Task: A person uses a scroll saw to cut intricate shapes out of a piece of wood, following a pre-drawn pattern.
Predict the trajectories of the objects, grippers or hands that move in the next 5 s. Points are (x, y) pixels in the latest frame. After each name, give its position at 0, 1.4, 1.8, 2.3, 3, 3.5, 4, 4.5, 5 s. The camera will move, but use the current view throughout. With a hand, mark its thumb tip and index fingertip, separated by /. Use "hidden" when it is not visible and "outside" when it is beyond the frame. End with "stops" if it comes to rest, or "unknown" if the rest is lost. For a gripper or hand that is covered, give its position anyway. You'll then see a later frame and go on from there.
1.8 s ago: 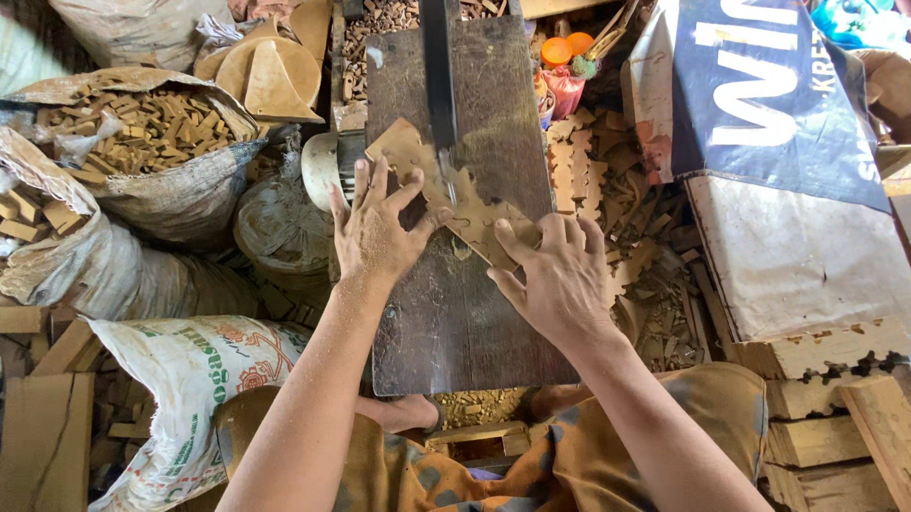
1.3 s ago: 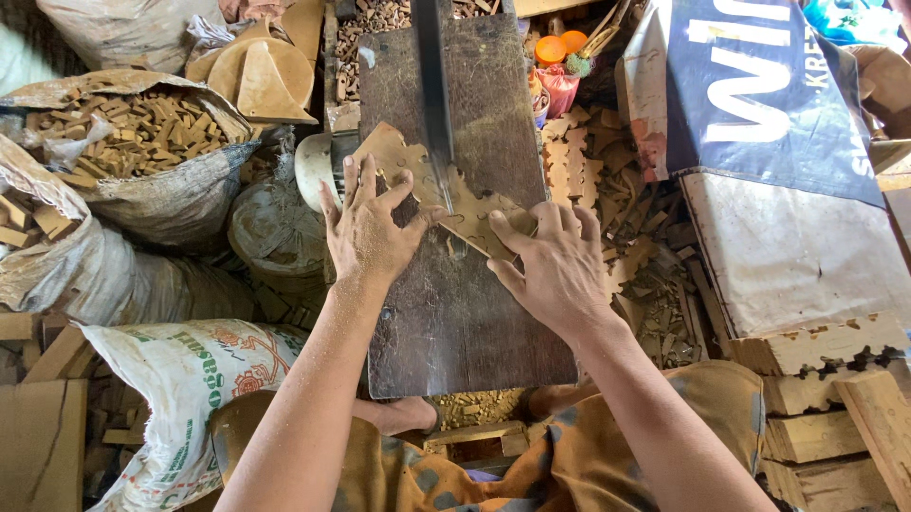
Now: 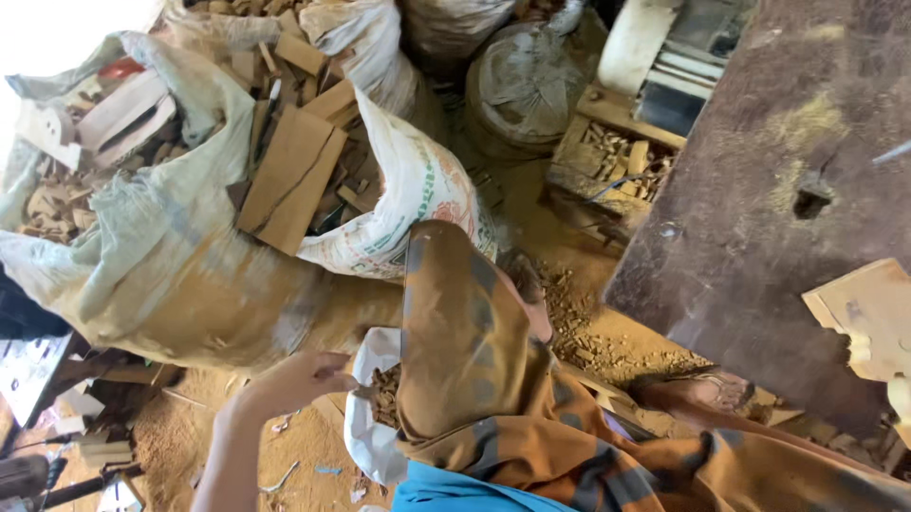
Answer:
patterned wooden strip: (868, 324) (752, 191) (751, 192) (748, 201) (740, 245) (789, 281) (839, 293) (853, 295) (863, 295)
left hand: (353, 384)/(358, 364) (665, 188)/(655, 111) (665, 194)/(652, 114) (641, 229)/(643, 139) (594, 286)/(639, 244) (690, 392)/(723, 301) (805, 438)/(807, 352) (828, 437)/(829, 358) (828, 430)/(832, 359)
right hand: (758, 412)/(812, 344) (823, 263)/(881, 196) (824, 257)/(877, 193) (846, 258)/(881, 187) outside/(878, 161) outside/(874, 151) outside/(858, 142) outside/(863, 137) outside/(873, 133)

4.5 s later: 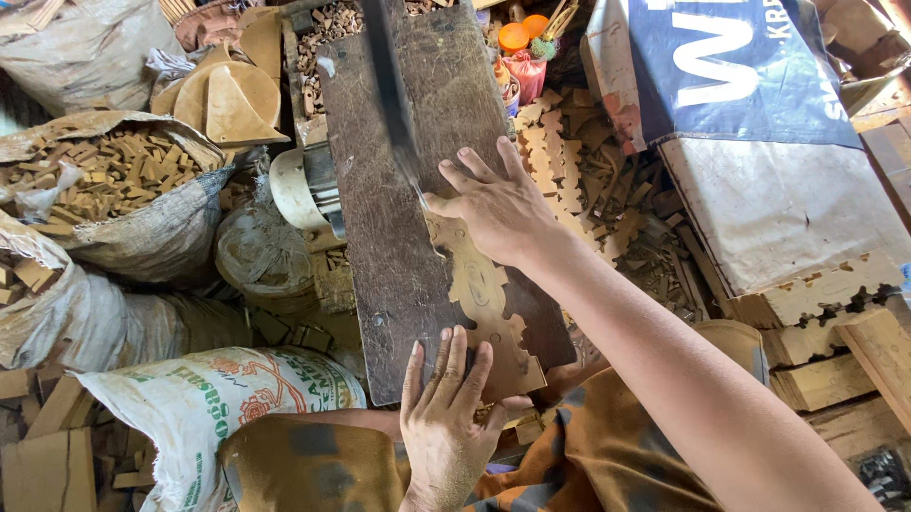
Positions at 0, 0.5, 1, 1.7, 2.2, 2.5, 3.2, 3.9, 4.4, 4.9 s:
patterned wooden strip: (481, 292) (484, 289) (488, 287) (510, 262) (474, 222) (475, 214) (469, 185) (522, 257) (502, 278) (483, 254)
left hand: (531, 393)/(488, 346) (531, 386)/(492, 344) (545, 371)/(501, 333) (410, 249)/(407, 233) (413, 225)/(415, 225) (414, 229)/(412, 226) (413, 235)/(407, 237) (234, 451)/(234, 449) (254, 471)/(259, 441) (432, 306)/(397, 248)
right hand: (479, 206)/(423, 198) (484, 204)/(422, 195) (441, 298)/(421, 192) (449, 287)/(404, 195) (467, 261)/(454, 190) (469, 243)/(474, 204) (462, 212)/(452, 182) (544, 289)/(534, 256) (540, 303)/(517, 269) (490, 281)/(470, 248)

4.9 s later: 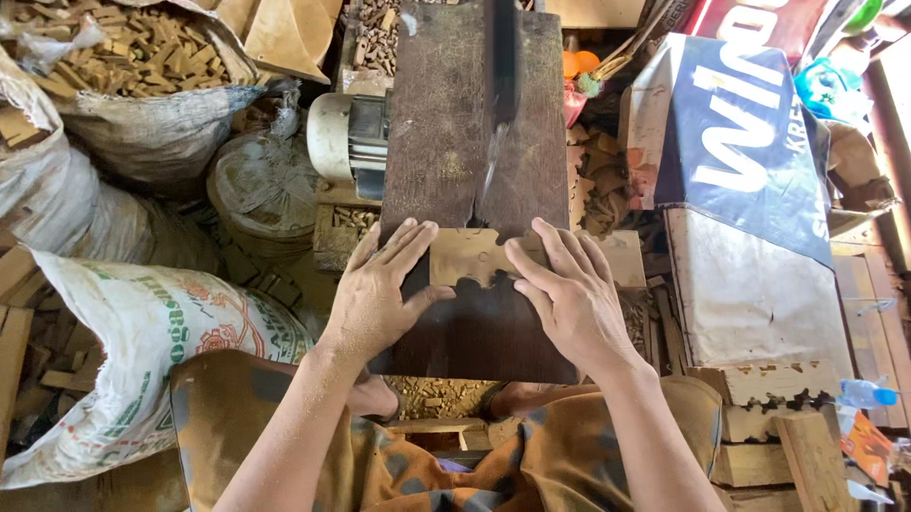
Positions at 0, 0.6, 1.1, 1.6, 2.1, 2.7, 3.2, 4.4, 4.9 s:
patterned wooden strip: (520, 256) (520, 247) (525, 235) (537, 209) (529, 187) (519, 167) (514, 166) (506, 163) (500, 156)
left hand: (456, 291)/(437, 224) (457, 278)/(440, 218) (465, 282)/(440, 222) (488, 271)/(450, 237) (488, 287)/(467, 248) (507, 287)/(482, 256) (446, 219)/(442, 204) (489, 182)/(453, 139) (487, 179)/(448, 133)
right hand: (517, 283)/(508, 246) (517, 268)/(505, 233) (520, 259)/(506, 226) (466, 266)/(502, 214) (466, 269)/(502, 193) (489, 268)/(492, 183) (494, 270)/(488, 180) (468, 251)/(523, 201) (475, 248)/(523, 194)

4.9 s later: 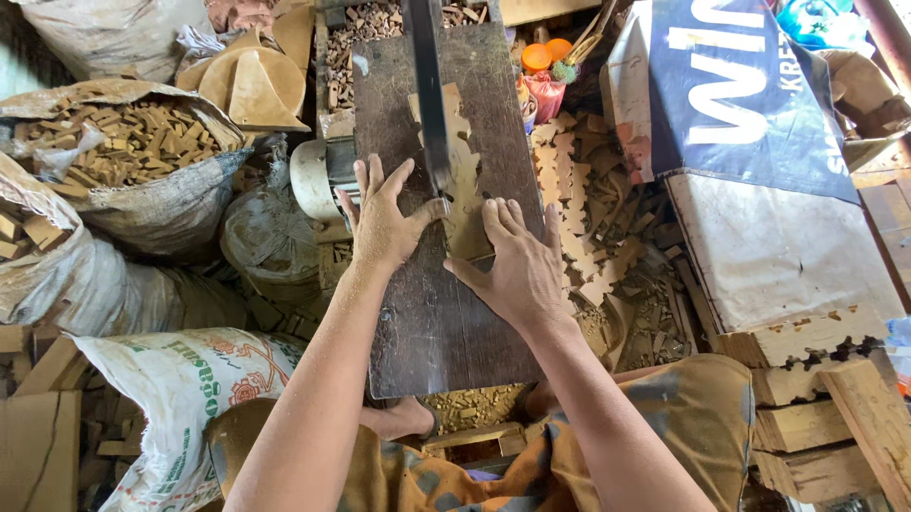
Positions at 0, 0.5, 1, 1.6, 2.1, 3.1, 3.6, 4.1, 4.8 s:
patterned wooden strip: (455, 171) (445, 169) (415, 177) (409, 190) (405, 202) (585, 344) (463, 349) (448, 318) (393, 275)
small wood cutout: hidden hidden hidden hidden hidden (447, 206) (273, 313) hidden hidden
left hand: (448, 195)/(407, 159) (445, 191)/(400, 149) (446, 203)/(413, 148) (448, 216)/(432, 184) (447, 221)/(426, 181) (396, 218)/(454, 200) (273, 321)/(275, 308) outside (336, 300)/(317, 253)
right hand: (446, 262)/(484, 202) (456, 259)/(479, 191) (465, 254)/(465, 181) (468, 243)/(447, 175) (465, 242)/(441, 178) (672, 421)/(665, 327) (559, 400)/(534, 338) (540, 358)/(507, 299) (476, 300)/(469, 250)

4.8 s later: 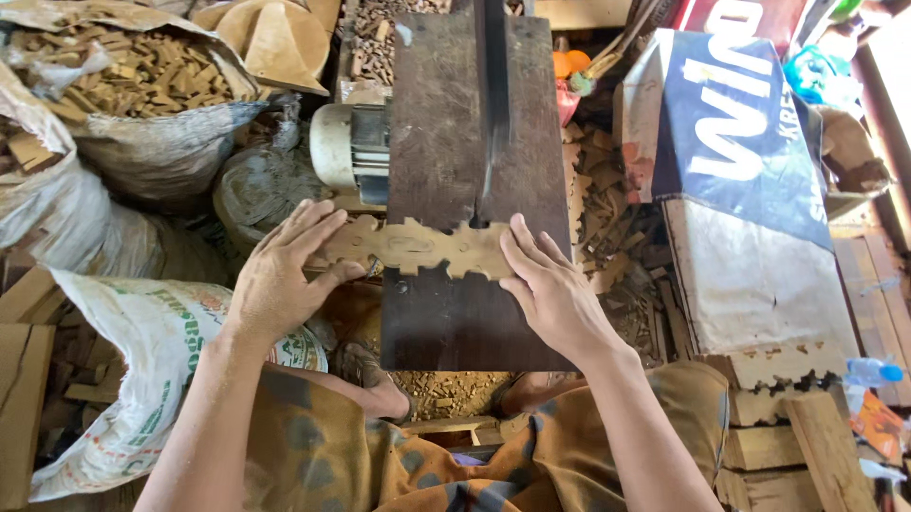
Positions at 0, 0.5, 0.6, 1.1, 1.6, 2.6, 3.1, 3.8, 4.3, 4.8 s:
patterned wooden strip: (420, 247) (427, 234) (426, 234) (428, 241) (432, 265) (489, 290) (516, 283) (549, 264) (537, 221) (538, 206)
left hand: (360, 264)/(343, 215) (364, 250)/(344, 201) (362, 247)/(344, 198) (362, 269)/(342, 220) (329, 347)/(346, 287) (494, 404)/(466, 328) (560, 387)/(519, 331) (466, 191)/(454, 187) (459, 205)/(451, 212) (455, 209)/(446, 216)
right hand: (499, 283)/(499, 233) (498, 265)/(498, 220) (497, 265)/(498, 219) (507, 256)/(496, 209) (547, 240)/(491, 201) (461, 275)/(479, 186) (470, 290)/(476, 182) (494, 278)/(469, 170) (520, 245)/(529, 200) (520, 230)/(520, 188)

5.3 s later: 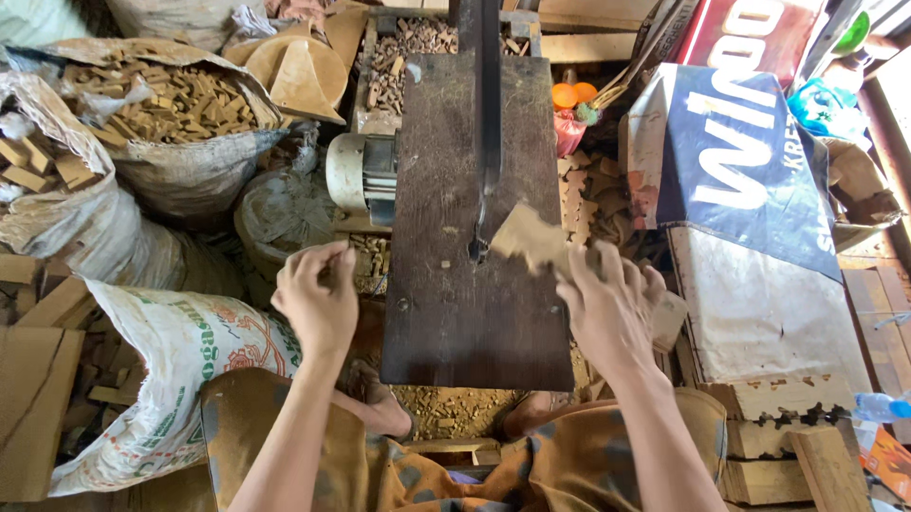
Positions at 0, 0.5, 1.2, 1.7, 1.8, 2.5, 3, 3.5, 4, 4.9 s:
patterned wooden strip: (576, 270) (528, 271) (536, 250) (539, 221) (536, 218) (515, 198) (504, 191) (500, 194) (481, 194) (451, 197)
left hand: (351, 249)/(349, 252) (468, 296)/(451, 243) (483, 282)/(457, 238) (479, 284)/(465, 249) (481, 283)/(466, 250) (447, 236)/(438, 213) (483, 211)/(453, 170) (484, 215)/(448, 161) (478, 214)/(438, 155) (471, 221)/(446, 169)
right hand: (561, 288)/(567, 256) (521, 295)/(512, 259) (506, 272)/(512, 235) (463, 274)/(506, 215) (462, 273)/(504, 211) (482, 278)/(490, 211) (484, 281)/(481, 198) (459, 271)/(520, 230) (473, 271)/(516, 214) (487, 265)/(495, 195)

